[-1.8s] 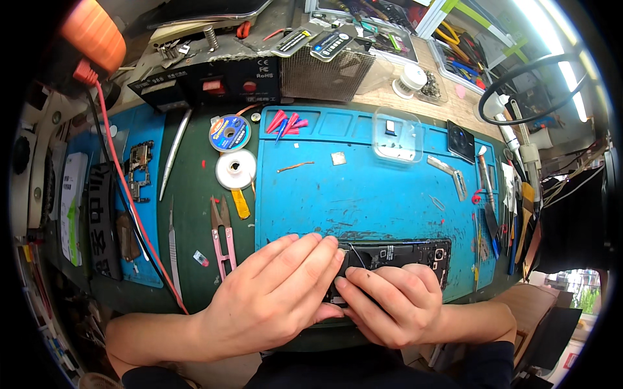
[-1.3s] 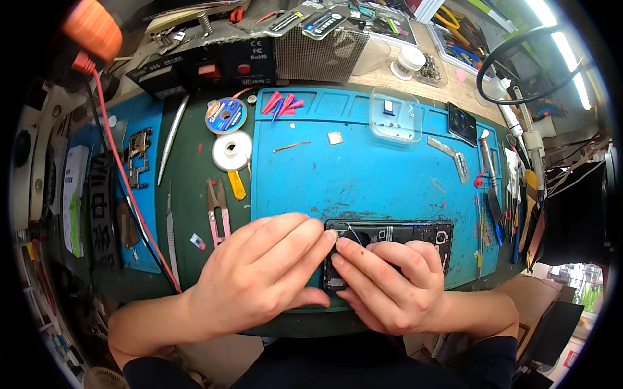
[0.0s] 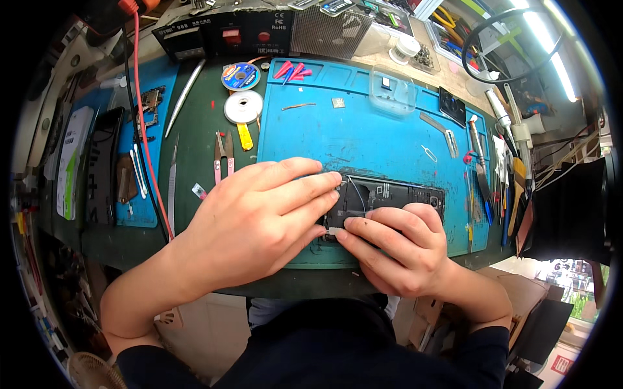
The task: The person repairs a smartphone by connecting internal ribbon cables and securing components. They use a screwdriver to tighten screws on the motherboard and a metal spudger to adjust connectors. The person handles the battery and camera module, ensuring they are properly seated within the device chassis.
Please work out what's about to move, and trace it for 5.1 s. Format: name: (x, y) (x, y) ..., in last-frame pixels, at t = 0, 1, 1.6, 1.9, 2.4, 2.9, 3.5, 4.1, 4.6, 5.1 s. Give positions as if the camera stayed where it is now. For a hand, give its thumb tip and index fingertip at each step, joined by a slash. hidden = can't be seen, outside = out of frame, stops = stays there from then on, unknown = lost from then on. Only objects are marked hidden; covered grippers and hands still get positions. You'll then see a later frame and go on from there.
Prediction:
thin antenna cable: (358, 194) (358, 194) (358, 194) (358, 194) (358, 194) (353, 213) (350, 193) (357, 200) (347, 191) (344, 191)
left hand: (311, 231)/(330, 197) (309, 232)/(327, 199) (294, 220)/(328, 196) (291, 219)/(330, 197) (286, 229)/(333, 197) (285, 222)/(330, 192) (302, 228)/(325, 199) (324, 219)/(328, 197) (320, 218)/(318, 211) (321, 218)/(319, 211)
right hand: (366, 253)/(349, 231) (363, 258)/(347, 238) (363, 259)/(342, 232) (364, 257)/(339, 230) (389, 209)/(369, 180) (377, 221)/(352, 192) (355, 214)/(371, 206) (370, 204)/(371, 195) (353, 205)/(360, 203) (350, 207)/(356, 202)

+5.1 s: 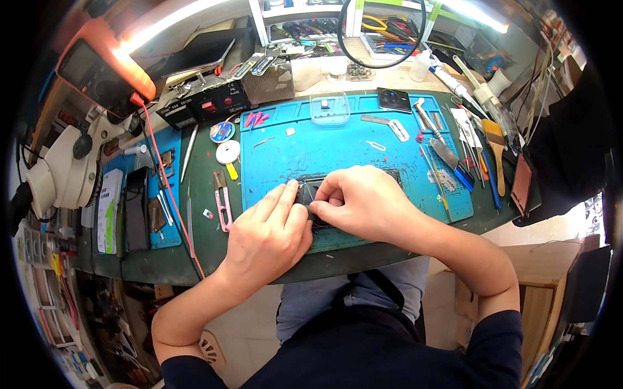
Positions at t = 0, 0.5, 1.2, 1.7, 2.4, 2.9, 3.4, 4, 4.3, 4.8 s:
silver precision screwdriver: (426, 118) (426, 118) (426, 118) (426, 118) (426, 118) (414, 102) (376, 111) (387, 121) (386, 118) (380, 127)
small clear plastic parts box: (329, 110) (329, 110) (329, 110) (329, 110) (329, 110) (329, 110) (339, 125) (350, 141) stops
left hand: (300, 220)/(294, 213) (299, 212)/(294, 208) (298, 207)/(292, 199) (281, 205)/(284, 178) (308, 222)/(307, 181) (285, 172)/(288, 153) (274, 137)/(273, 122) (295, 152)/(300, 138) (322, 170)/(322, 155) (329, 167)/(325, 164)
right hand: (319, 206)/(328, 203) (325, 197)/(333, 198) (328, 191)/(336, 191) (329, 208)/(317, 200) (462, 141)/(464, 135) (409, 95)/(408, 99) (370, 113)/(370, 108) (386, 120)/(384, 81) (386, 119)/(385, 76) (372, 130)/(381, 87)

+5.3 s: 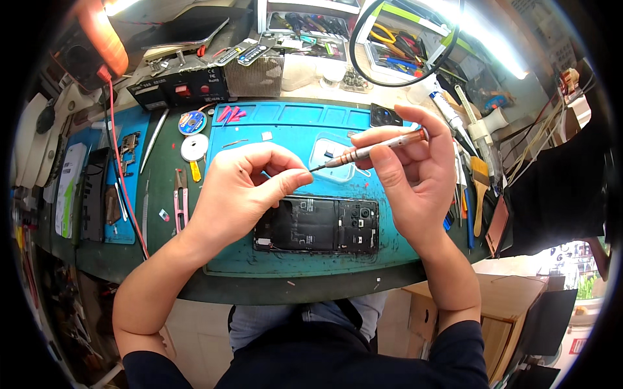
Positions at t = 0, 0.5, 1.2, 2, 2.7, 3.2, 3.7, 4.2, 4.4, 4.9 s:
silver precision screwdriver: (375, 148) (372, 149) (343, 162) (288, 221) (286, 215) (265, 221) (274, 217) (279, 209) (366, 121) (358, 134)
left hand: (302, 177)/(299, 173) (299, 175)/(298, 171) (269, 222)/(269, 181) (255, 262)/(268, 234) (253, 261)/(265, 236) (242, 266)/(262, 243) (244, 267)/(260, 243) (242, 266)/(261, 243) (235, 263)/(260, 245) (235, 213)/(252, 204)
right hand: (374, 150)/(395, 105) (373, 150)/(395, 109) (339, 161)/(372, 80) (288, 225)/(263, 176) (281, 230)/(254, 178) (282, 233)/(245, 194) (286, 218)/(242, 185) (287, 214)/(252, 157) (363, 118)/(382, 64) (360, 125)/(371, 87)

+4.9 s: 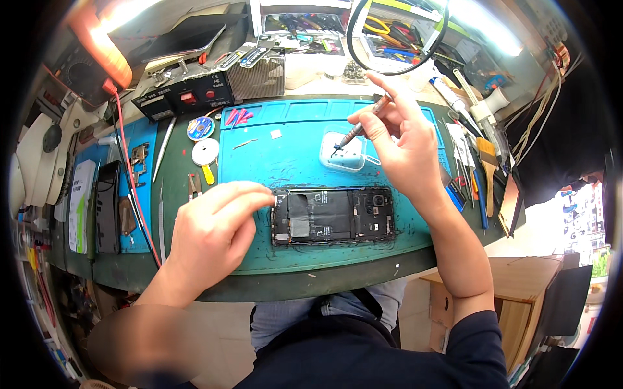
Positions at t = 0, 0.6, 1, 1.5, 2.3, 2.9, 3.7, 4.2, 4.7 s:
silver precision screwdriver: (362, 124) hidden hidden hidden (256, 174) (264, 156) (262, 159) (268, 158) (270, 156)
left hand: (249, 212)/(265, 201) (269, 187)/(267, 187) (265, 184)/(264, 175) (256, 192)/(263, 184) (260, 200)/(271, 189) (250, 228)/(279, 209) (246, 210)/(265, 198) stops
right hand: (363, 115)/(370, 77) (317, 160)/(322, 89) (296, 165)/(304, 103) (304, 171)/(301, 101) (291, 173)/(264, 124) (279, 164)/(249, 112) (278, 168)/(241, 121) (273, 168)/(239, 112) (272, 164)/(238, 109)

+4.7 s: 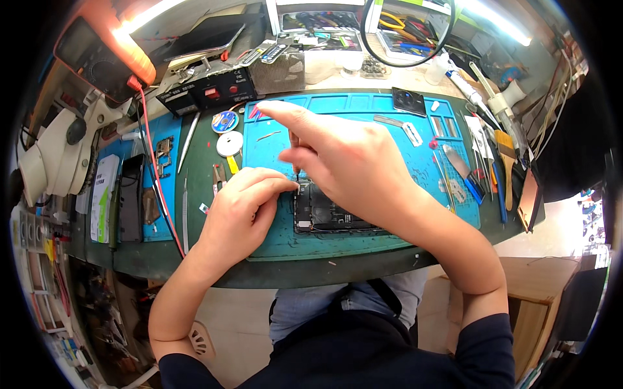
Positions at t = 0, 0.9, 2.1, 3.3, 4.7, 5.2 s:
silver precision screwdriver: (295, 143) (457, 159) (449, 162) stops
metal tweezers with yellow label: hidden hidden (445, 176) (335, 244) (343, 250) (345, 254)
left hand: (274, 198)/(289, 187) (276, 185)/(294, 167) (318, 227)/(322, 168) (292, 216)/(306, 191) (292, 218)/(303, 195) (288, 223)/(305, 202)
right hand: (296, 153)/(263, 100) (456, 166)/(456, 143) (455, 196)/(453, 167) (352, 228)/(320, 194) (358, 231)/(327, 205) (357, 231)/(318, 213)

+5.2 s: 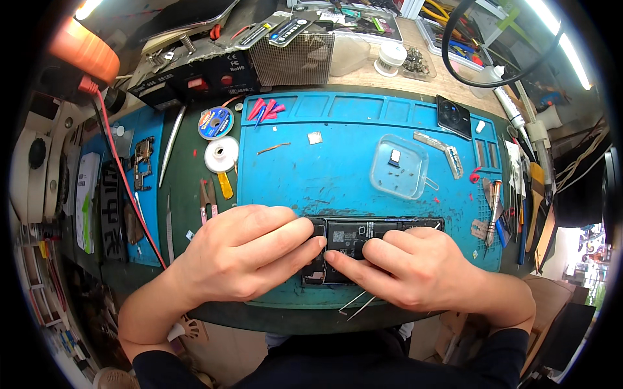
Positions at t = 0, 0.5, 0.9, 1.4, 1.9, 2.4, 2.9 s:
metal tweezers with yellow label: (358, 303) (368, 309) (368, 310) (383, 314) (470, 294) (434, 303) (391, 302)
left hand: (294, 260)/(317, 241) (306, 282)/(319, 248) (306, 283)/(319, 251) (307, 283)/(319, 251) (305, 282)/(320, 246) (298, 277)/(324, 256) (300, 280)/(323, 258)
right hand: (374, 274)/(332, 253) (379, 279)/(345, 262) (381, 280)/(346, 262) (391, 282)/(357, 260) (489, 262)/(454, 256) (409, 292)/(390, 262) (360, 294)/(355, 285)

